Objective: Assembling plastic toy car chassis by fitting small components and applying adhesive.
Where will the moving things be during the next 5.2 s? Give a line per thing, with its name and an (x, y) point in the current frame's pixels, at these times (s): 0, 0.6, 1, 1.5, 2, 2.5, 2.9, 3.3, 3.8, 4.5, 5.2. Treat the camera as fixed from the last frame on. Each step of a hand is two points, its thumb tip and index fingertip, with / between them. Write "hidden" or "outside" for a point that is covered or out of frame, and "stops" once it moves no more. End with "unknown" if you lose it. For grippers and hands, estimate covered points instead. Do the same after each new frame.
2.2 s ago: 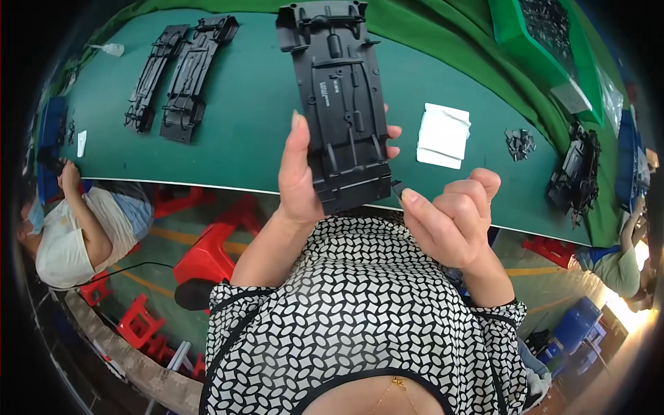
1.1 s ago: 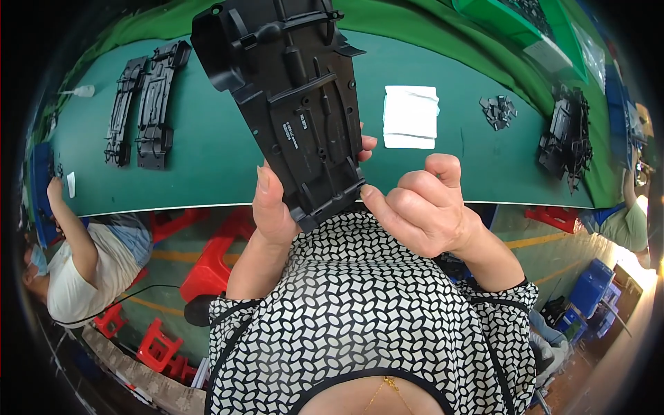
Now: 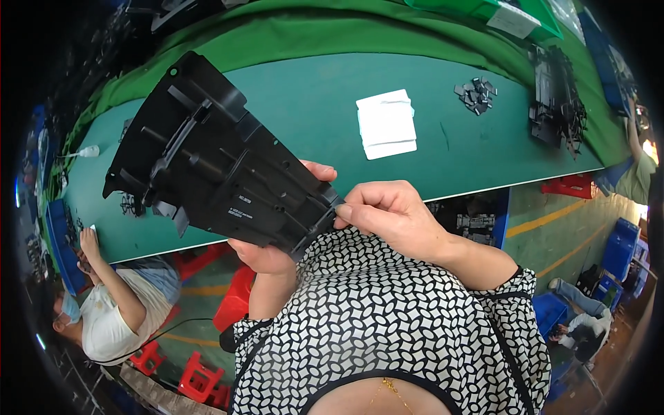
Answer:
black plastic toy car chassis: (237, 182) (258, 150) (310, 153) (560, 78) (562, 90) (568, 95) (569, 90) stops
black plastic toy car chassis: (159, 159) (159, 159) (159, 159) (159, 159) (159, 159) (158, 141) (185, 147) (261, 120) (282, 142) (280, 156) (279, 157)
left hand: (215, 249)/(275, 158) (213, 193)/(285, 136) (259, 176)/(315, 146) (246, 168)/(285, 133) (256, 172)/(275, 145) (175, 142)/(135, 136) (197, 141)/(154, 134) (221, 133)/(215, 108) (225, 141)/(299, 102) (231, 159)/(274, 120) (226, 162)/(275, 123)
right hand: (343, 209)/(344, 229) (378, 169)/(372, 169) (352, 174)/(342, 173) (585, 85)/(577, 82) (585, 95)/(582, 92) (586, 73)/(579, 60) (477, 122)/(468, 107) (337, 169)/(320, 143) (355, 167)/(325, 160) (486, 119)/(487, 112) (486, 109)/(488, 105)

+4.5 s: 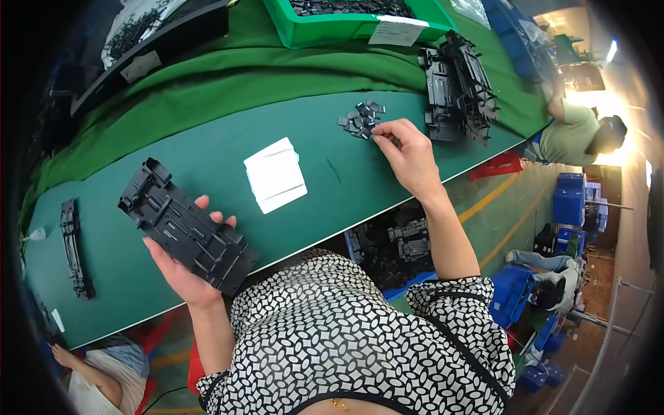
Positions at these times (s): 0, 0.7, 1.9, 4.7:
small black plastic tab: hidden hidden (317, 144) (277, 165)
right hand: (379, 139)/(378, 132) (377, 130)/(378, 125) (333, 148)/(333, 141) (281, 159)/(290, 155)

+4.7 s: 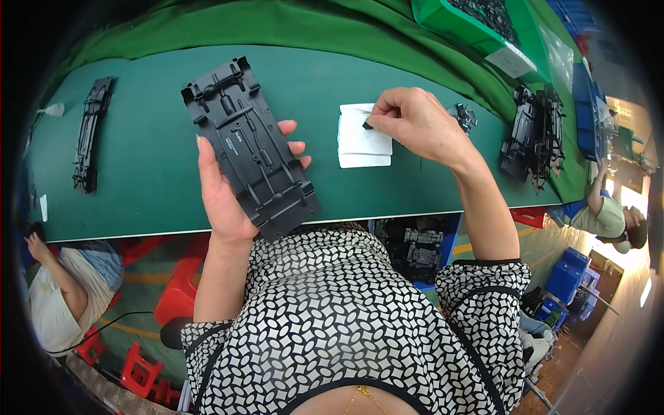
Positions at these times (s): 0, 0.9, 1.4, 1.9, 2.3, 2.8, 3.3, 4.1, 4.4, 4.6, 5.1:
small black plastic tab: (368, 124) (352, 125) (352, 133) (366, 137) (370, 128) (368, 132) (363, 125) (370, 137) (370, 140) (365, 137) (357, 120)
right hand: (379, 121)/(382, 121) (370, 125)/(369, 124) (382, 146)/(369, 135) (393, 149)/(389, 142) (385, 128)/(391, 130) (380, 134)/(389, 137) (381, 132)/(382, 129) (383, 137)/(388, 140) (381, 139)/(388, 143) (378, 137)/(385, 141) (372, 126)/(378, 129)

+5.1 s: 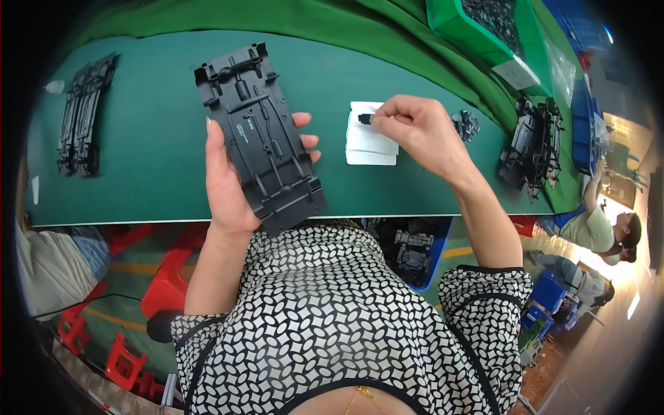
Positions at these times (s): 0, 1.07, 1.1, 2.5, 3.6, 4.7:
black plastic toy car chassis: (260, 137) (256, 138) (253, 138) (279, 156) (240, 194) (240, 159)
small black plastic tab: (365, 118) (330, 193) (330, 193) (332, 205) (330, 204) (318, 204)
left hand: (204, 124)/(286, 106) (195, 135)/(284, 105) (193, 137)/(283, 105) (211, 160)/(311, 121) (163, 264)/(284, 153) (155, 204)/(240, 111)
right hand: (381, 125)/(385, 129) (359, 210)/(356, 202) (359, 211)/(356, 203) (360, 231)/(364, 226) (335, 217)/(334, 226) (336, 215)/(332, 216)

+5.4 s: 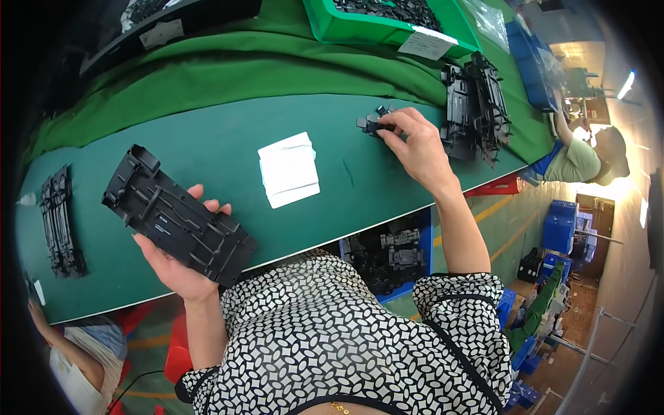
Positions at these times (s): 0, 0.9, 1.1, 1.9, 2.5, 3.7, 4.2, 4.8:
small black plastic tab: hidden (352, 141) (314, 157) (282, 157) (287, 162) (282, 171) (289, 175) (295, 161)
left hand: (134, 240)/(168, 185) (138, 235)/(173, 182) (138, 232)/(189, 181) unknown
right hand: (385, 134)/(385, 123) (358, 143)/(351, 136) (324, 156)/(319, 152) (290, 149)/(290, 146) (296, 155)/(298, 151) (302, 169)/(293, 168) (305, 169)/(298, 167) (305, 159)/(316, 158)

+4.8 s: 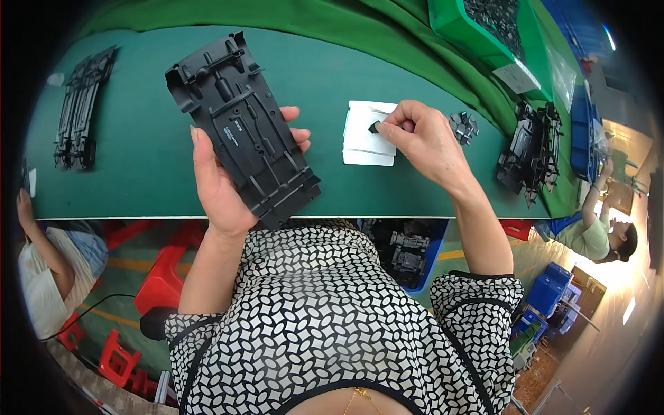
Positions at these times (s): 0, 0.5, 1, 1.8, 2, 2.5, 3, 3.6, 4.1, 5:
small black plastic tab: (375, 128) (368, 135) (379, 125) (364, 125) (361, 128) (362, 130) (363, 131) (371, 136) (372, 154) (277, 219)
right hand: (388, 129)/(394, 133) (380, 135)/(390, 139) (389, 123)/(389, 129) (378, 129)/(385, 129) (376, 132)/(382, 135) (376, 134)/(380, 135) (376, 139)/(379, 138) (385, 143)/(386, 143) (386, 158)/(384, 158) (315, 230)/(287, 215)

